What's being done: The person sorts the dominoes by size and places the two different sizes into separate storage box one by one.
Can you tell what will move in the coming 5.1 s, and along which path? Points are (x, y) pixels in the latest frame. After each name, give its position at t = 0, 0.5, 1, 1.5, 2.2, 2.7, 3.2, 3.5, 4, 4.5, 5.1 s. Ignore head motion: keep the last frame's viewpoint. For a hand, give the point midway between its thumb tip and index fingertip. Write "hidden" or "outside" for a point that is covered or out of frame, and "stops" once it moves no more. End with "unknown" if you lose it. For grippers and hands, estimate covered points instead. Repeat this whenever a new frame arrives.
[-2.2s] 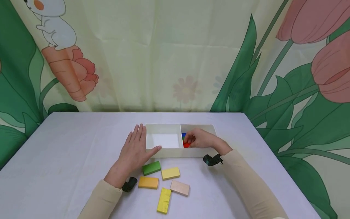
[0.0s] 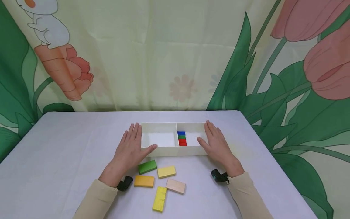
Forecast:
large pale yellow domino: (166, 172) (166, 172) (166, 172) (166, 172) (166, 172) (167, 170) (171, 167) (171, 165) (173, 159) (165, 145) (166, 135)

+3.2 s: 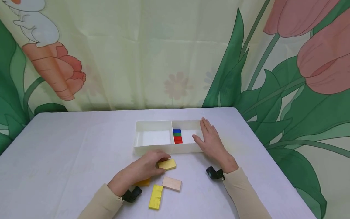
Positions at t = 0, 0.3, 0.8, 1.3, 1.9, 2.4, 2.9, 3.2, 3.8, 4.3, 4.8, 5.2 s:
large pale yellow domino: (167, 165) (167, 164) (168, 158) (160, 143) (160, 133) (161, 133) stops
left hand: (170, 166) (169, 165) (170, 159) (161, 146) (161, 135) (163, 135) (165, 136) (165, 135) (164, 133) (161, 137) (164, 150) (171, 163)

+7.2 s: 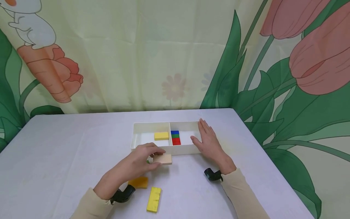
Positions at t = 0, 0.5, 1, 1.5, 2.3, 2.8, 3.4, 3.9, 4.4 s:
large natural wood domino: (162, 159) (158, 143) (160, 138) stops
left hand: (164, 161) (160, 144) (160, 139) (162, 141) (163, 137) (163, 145) (160, 163) (164, 187) (163, 194)

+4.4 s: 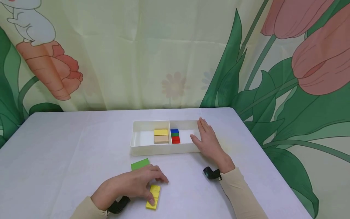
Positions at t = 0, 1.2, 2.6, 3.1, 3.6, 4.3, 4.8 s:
large bright yellow domino: (153, 197) (163, 182) (160, 169) (161, 149) (159, 138) (162, 141) (163, 141)
left hand: (164, 194) (164, 182) (165, 171) (164, 151) (161, 140) (164, 142) (163, 142)

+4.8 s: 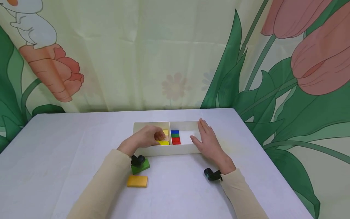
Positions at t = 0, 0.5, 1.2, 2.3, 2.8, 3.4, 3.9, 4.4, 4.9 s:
large green domino: (141, 167) (141, 167) (141, 167) (141, 167) (141, 167) (141, 166) (146, 168) (147, 167) (148, 166)
left hand: (163, 143) (164, 142) (164, 140) (156, 144) (151, 158) (145, 166) (148, 171) (149, 169) (150, 168)

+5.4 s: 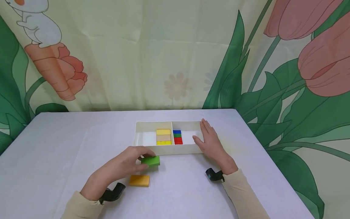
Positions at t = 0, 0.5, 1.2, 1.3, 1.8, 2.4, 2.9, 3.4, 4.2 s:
large green domino: (150, 161) (150, 150) (150, 138) stops
left hand: (152, 164) (151, 153) (151, 140) (151, 139) (150, 138) (151, 137) (154, 136) (155, 137) (148, 151)

